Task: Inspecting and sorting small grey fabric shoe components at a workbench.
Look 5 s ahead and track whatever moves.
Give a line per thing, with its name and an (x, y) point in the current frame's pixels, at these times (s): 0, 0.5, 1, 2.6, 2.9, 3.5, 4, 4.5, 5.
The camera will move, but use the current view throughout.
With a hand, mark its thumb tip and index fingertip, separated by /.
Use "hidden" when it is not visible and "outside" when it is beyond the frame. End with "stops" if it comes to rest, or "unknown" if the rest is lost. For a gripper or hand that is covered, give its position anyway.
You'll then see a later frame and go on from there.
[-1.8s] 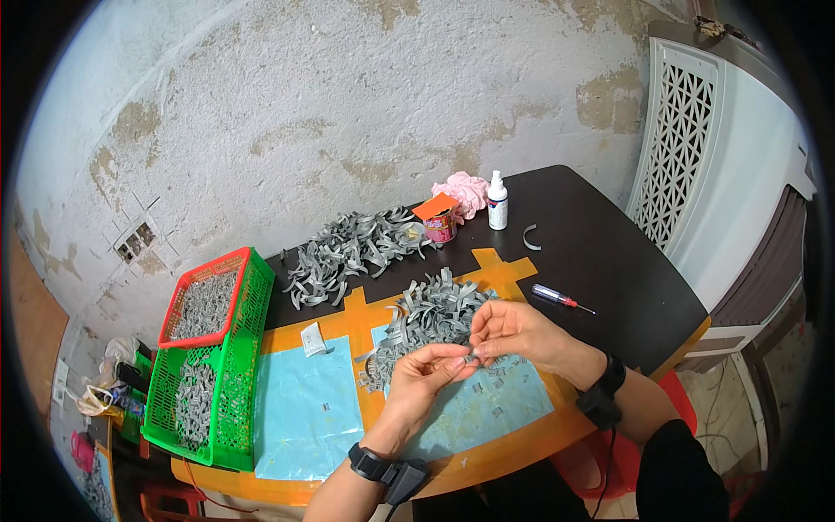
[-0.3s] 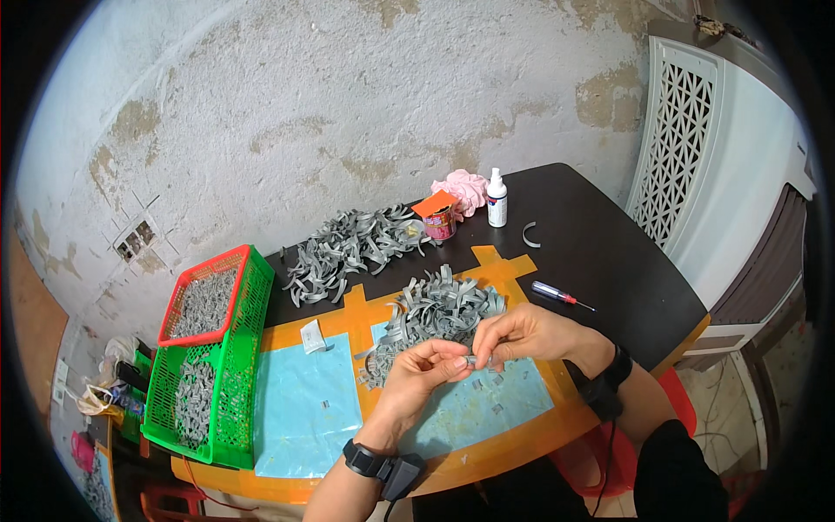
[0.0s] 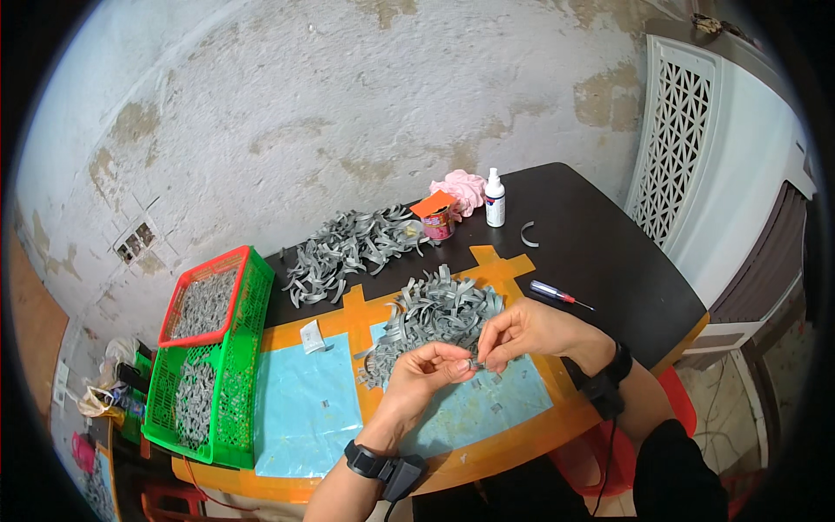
small grey fabric strip: (474, 364) (477, 365) (474, 366) (454, 349) (454, 350) (449, 344) (459, 352) stops
left hand: (465, 363)/(468, 355) (472, 368)/(473, 358) (469, 364)/(469, 357) (443, 345)/(441, 343) (444, 344)/(443, 343) (437, 343)/(434, 334) (456, 358)/(454, 339) (453, 355)/(449, 333) (460, 356)/(447, 331)
right hand: (492, 362)/(485, 362) (489, 362)/(487, 358) (485, 365)/(484, 360) (474, 348)/(475, 334) (469, 359)/(468, 351) (472, 363)/(470, 359) (473, 353)/(472, 346) (473, 356)/(470, 353) (470, 346)/(462, 328)

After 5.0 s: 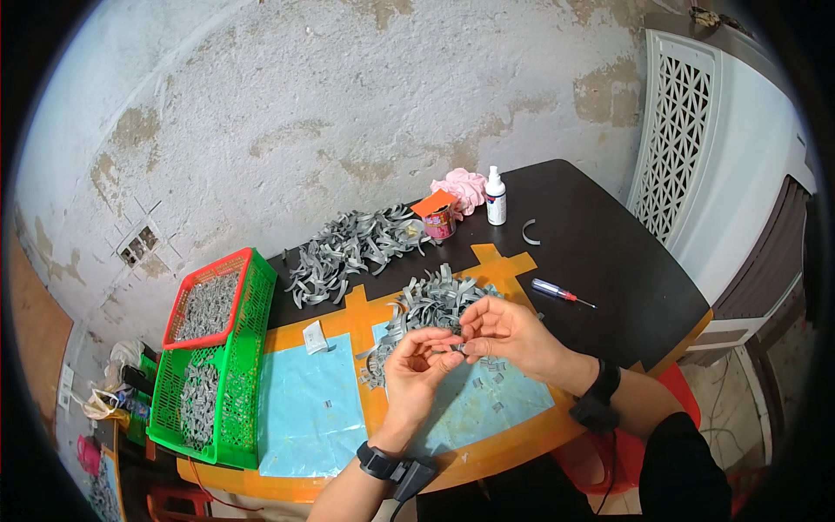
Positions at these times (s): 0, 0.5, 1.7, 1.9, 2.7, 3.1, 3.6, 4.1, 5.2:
left hand: (461, 356)/(447, 331) (460, 353)/(447, 340) (464, 361)/(461, 347) (465, 360)/(462, 348) (471, 371)/(466, 355) (470, 370)/(466, 357) (467, 366)/(461, 348) (461, 357)/(450, 332) (467, 359)/(461, 357)
right hand: (470, 346)/(462, 328) (473, 348)/(467, 324) (476, 349)/(469, 329) (476, 349)/(468, 332) (477, 360)/(477, 337) (478, 360)/(481, 338) (480, 361)/(488, 331) (467, 365)/(468, 340) (471, 362)/(474, 352)

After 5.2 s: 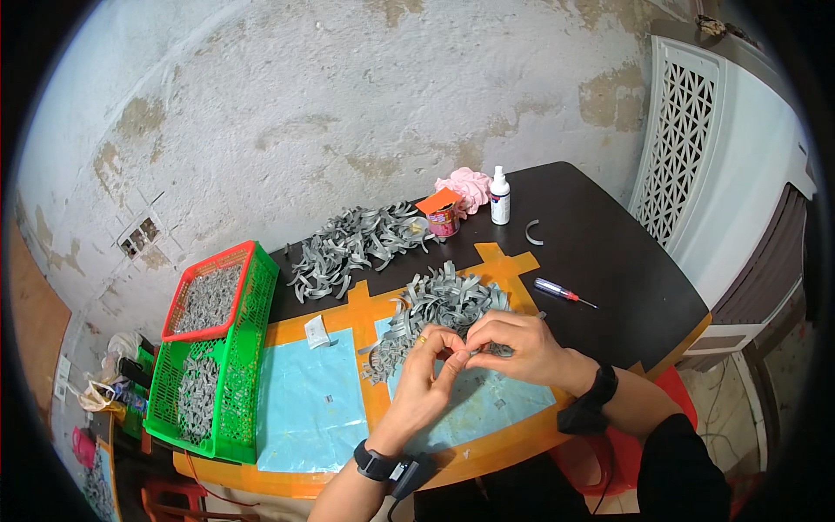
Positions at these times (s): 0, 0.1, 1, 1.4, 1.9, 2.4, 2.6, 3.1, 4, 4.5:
small grey fabric strip: hidden hidden hidden hidden hidden hidden (464, 340) (458, 339) (479, 324) (472, 325)
left hand: (470, 355)/(463, 353) (468, 353)/(463, 353) (464, 349)/(463, 351) (459, 343)/(460, 349) (238, 326)/(239, 324) (282, 355)/(277, 342) (446, 358)/(437, 347) (440, 346)/(436, 350) (472, 352)/(477, 336) (460, 350)/(461, 343)
right hand: (474, 358)/(477, 349) (475, 356)/(476, 347) (476, 355)/(479, 347) (471, 353)/(468, 340) (483, 337)/(481, 327) (471, 339)/(472, 337) (476, 339)/(476, 336) (479, 336)/(474, 329) (489, 315)/(481, 302) (484, 323)/(482, 312)

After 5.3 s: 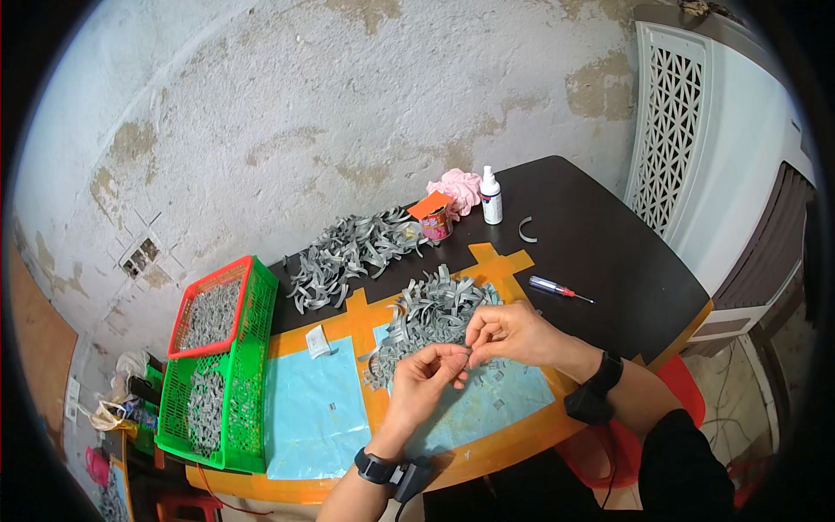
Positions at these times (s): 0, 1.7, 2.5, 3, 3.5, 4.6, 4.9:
left hand: (463, 357)/(469, 350) (460, 362)/(450, 346) (467, 365)/(459, 345) (468, 369)/(461, 340) (461, 358)/(462, 346) (467, 363)/(469, 356) (469, 364)/(470, 356)

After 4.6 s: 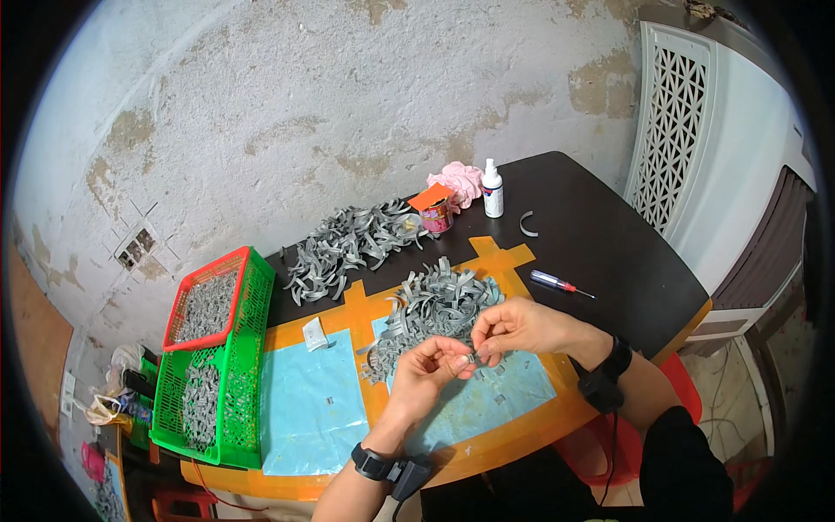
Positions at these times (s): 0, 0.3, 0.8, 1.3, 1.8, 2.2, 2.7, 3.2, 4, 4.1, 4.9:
small grey fabric strip: (474, 358) (474, 360) (471, 356) (469, 359) (469, 350) (458, 354) (454, 346) (453, 340) (463, 350) (463, 350) (459, 335)
left hand: (468, 357)/(470, 350) (470, 359)/(471, 350) (468, 354)/(464, 350) (461, 355)/(450, 355) (463, 354)/(459, 348) (452, 346)/(451, 327) (450, 350)/(451, 326) (458, 349)/(452, 327) (461, 355)/(451, 329) (461, 354)/(451, 329) (458, 343)/(445, 332)
right hand: (485, 349)/(481, 349) (484, 353)/(480, 353) (479, 349)/(475, 348) (479, 350)/(477, 355) (473, 341)/(472, 341) (477, 332)/(468, 323) (477, 358)/(469, 356) (472, 343)/(461, 337) (473, 346)/(471, 334) (474, 346)/(472, 334) (472, 336)/(468, 324)

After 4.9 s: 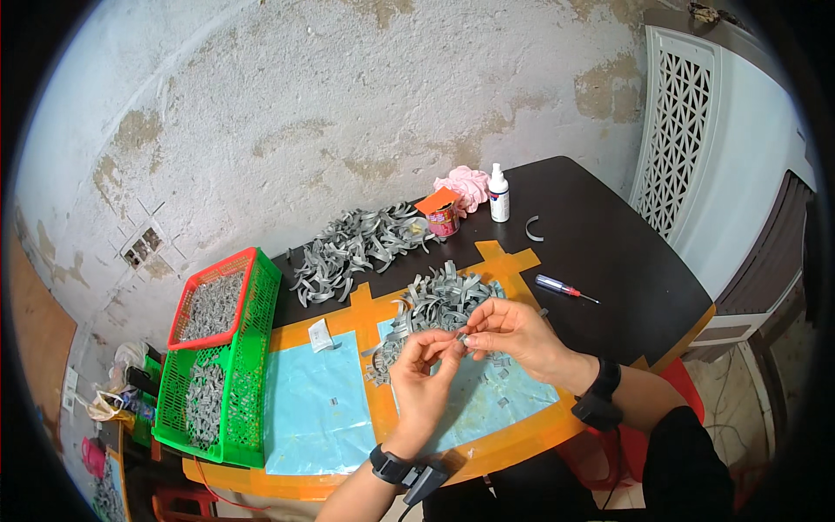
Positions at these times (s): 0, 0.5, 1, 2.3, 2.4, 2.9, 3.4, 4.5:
small grey fabric strip: (463, 338) (467, 340) (468, 350) (467, 365) (468, 364) (470, 350) (468, 364) (470, 345)
left hand: (462, 346)/(449, 335) (460, 344)/(446, 316) (464, 358)/(463, 344) (471, 372)/(467, 358) (472, 371)/(468, 357) (465, 362)/(463, 353) (462, 373)/(461, 367) (460, 356)/(457, 354)
right hand: (476, 339)/(473, 327) (479, 337)/(475, 321) (480, 347)/(469, 323) (478, 363)/(477, 349) (479, 361)/(481, 346) (482, 352)/(492, 334) (479, 366)/(484, 349) (480, 348)/(478, 337)

